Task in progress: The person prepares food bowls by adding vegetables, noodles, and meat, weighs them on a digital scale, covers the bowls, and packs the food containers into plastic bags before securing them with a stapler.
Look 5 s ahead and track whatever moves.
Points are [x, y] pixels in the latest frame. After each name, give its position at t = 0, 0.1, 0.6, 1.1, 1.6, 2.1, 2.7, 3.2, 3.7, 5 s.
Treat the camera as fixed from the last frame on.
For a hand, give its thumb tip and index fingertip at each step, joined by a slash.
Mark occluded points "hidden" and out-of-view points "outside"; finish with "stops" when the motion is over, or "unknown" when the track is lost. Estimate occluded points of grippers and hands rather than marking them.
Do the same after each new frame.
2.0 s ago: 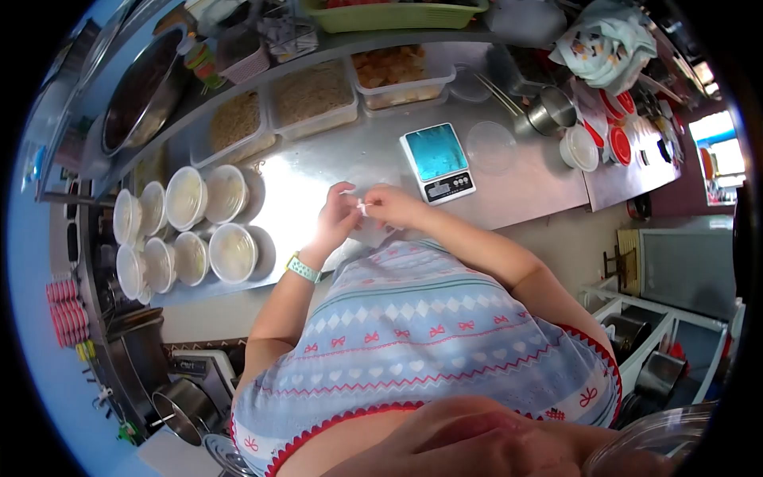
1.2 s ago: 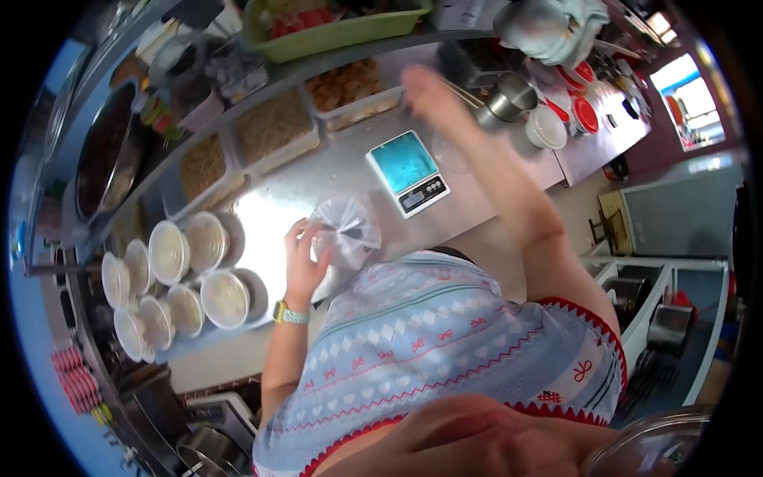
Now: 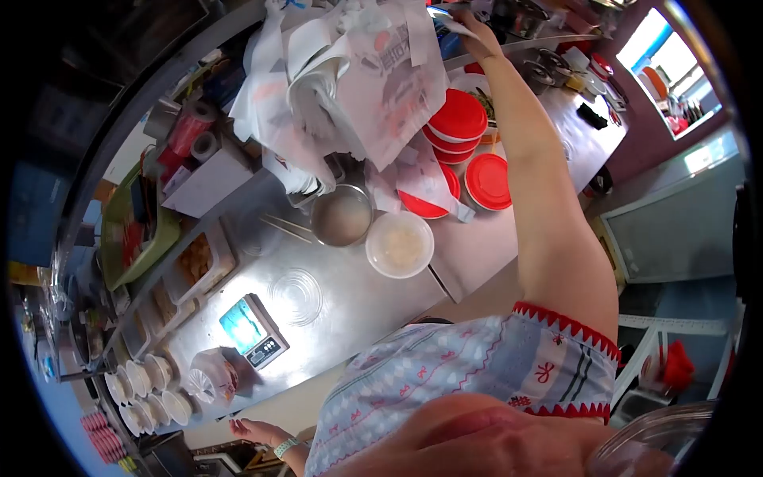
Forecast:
knotted white plastic takeaway bag: [212, 376] [212, 376] [212, 376] [212, 376] [214, 378] [222, 385] [228, 383] stops
long paper order receipt: [453, 24] [450, 37] [456, 4] [493, 182] [228, 387] [231, 416] [239, 416] [234, 415] [227, 408] [241, 416]
left hand: [238, 422]/[231, 421] [245, 423]/[239, 422] [252, 426]/[244, 426] [233, 432]/[221, 428] [198, 392]/[191, 380] [215, 408]/[214, 404] [218, 407]/[216, 402] [215, 407]/[214, 405] [216, 408]/[213, 404] [218, 416]/[215, 411]
right hand: [454, 25]/[457, 17] [450, 28]/[447, 17] [449, 26]/[447, 20] [413, 184]/[406, 178] [234, 398]/[233, 398] [231, 419]/[231, 413] [242, 418]/[250, 414] [347, 301]/[343, 293] [198, 303]/[198, 298] [462, 309]/[459, 303]

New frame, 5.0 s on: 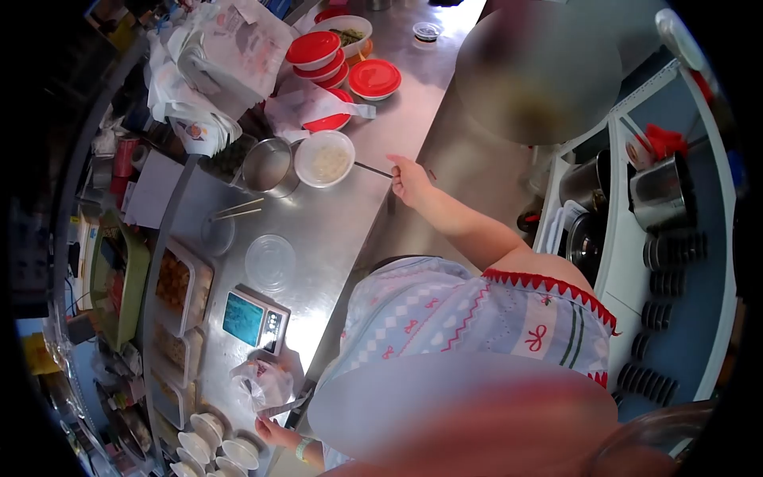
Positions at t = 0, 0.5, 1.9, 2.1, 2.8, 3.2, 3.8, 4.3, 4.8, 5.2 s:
long paper order receipt: [284, 408] hidden hidden hidden [362, 323] [376, 313] [304, 409] [279, 422] stops
black and blue stapler: hidden hidden outside outside [395, 27] [329, 270] [269, 373] [242, 426] [239, 460] [236, 452]
left hand: [261, 419]/[258, 417] [260, 419]/[258, 416] [353, 351]/[351, 357] [349, 336]/[347, 343] [349, 347]/[344, 350] [359, 308]/[356, 302] [293, 412]/[288, 410] [264, 418]/[260, 418] stops
right hand: [394, 159]/[388, 157] [406, 184]/[402, 180] outside outside [390, 3]/outside [311, 226]/[308, 236] [241, 361]/[232, 361] [224, 413]/[212, 401] [242, 445]/[220, 435] [240, 434]/[219, 427]

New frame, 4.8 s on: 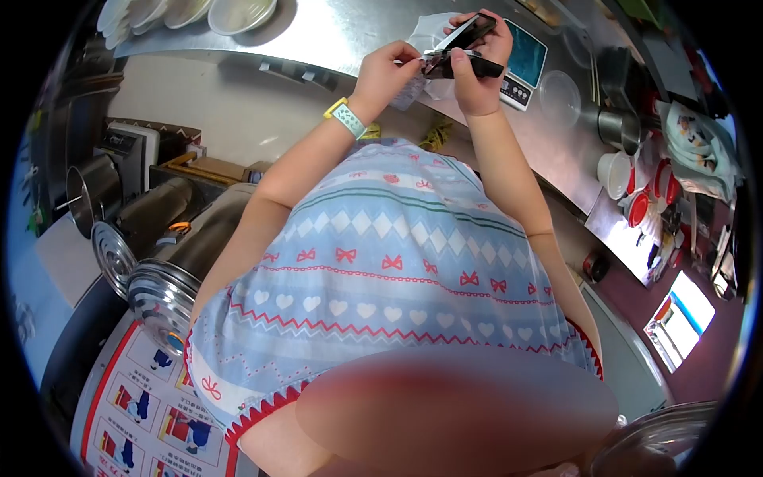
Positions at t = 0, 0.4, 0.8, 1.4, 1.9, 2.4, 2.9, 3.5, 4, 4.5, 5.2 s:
knotted white plastic takeaway bag: [434, 48] [433, 50] [440, 54] [464, 67] [424, 43] outside [637, 116] [683, 234] [677, 250] [690, 257] [686, 263]
long paper order receipt: [409, 91] [408, 86] [409, 80] [427, 78] [385, 61] [343, 27] [620, 145] [677, 244] [674, 256] [691, 258] [689, 254]
black and blue stapler: [463, 51] [453, 37] [464, 33] [550, 210] [542, 227] [595, 172] [627, 187] [675, 250] hidden hidden hidden
left hand: [419, 62]/[417, 58] [421, 58]/[419, 55] [423, 53]/[421, 49] [474, 59]/[496, 45] [431, 20]/[426, 21] outside [671, 78]/[667, 74] [701, 223]/[700, 221] [692, 239]/[692, 237] [694, 253]/[697, 250] [701, 261]/[701, 262]
right hand: [451, 50]/[481, 12] [443, 38]/[464, 4] [468, 23]/[490, 7] [560, 227]/[550, 208] [536, 242]/[527, 222] [581, 164]/[567, 154] [603, 166]/[592, 162] [622, 282]/[618, 277] [663, 263]/[661, 256] [685, 270]/[687, 265] [690, 265]/[688, 266]

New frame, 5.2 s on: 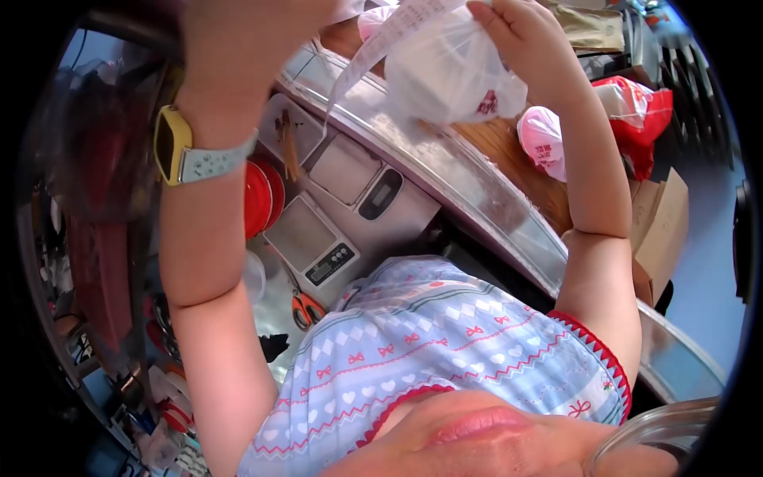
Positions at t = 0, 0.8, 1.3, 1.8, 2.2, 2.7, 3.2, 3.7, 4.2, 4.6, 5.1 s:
knotted white plastic takeaway bag: [451, 69] [353, 30] [348, 33] [349, 44] [345, 41] [345, 41] [345, 41] [345, 41] [345, 41] [345, 41] hidden
knotted pinkish takeaway bag: [377, 23] [377, 23] [377, 23] [377, 23] [391, 16] [413, 34] [495, 120] [484, 118] stops
blue metal stapler: hidden hidden hidden hidden hidden hidden hidden hidden outside outside [468, 21]
right hand: [470, 10]/[491, 23] outside [332, 6]/[339, 7] [325, 16]/[330, 15] [389, 10]/[391, 4] [416, 23]/[414, 22] [505, 125]/[500, 121] [456, 58]/[456, 58] outside outside [448, 20]/[456, 22]

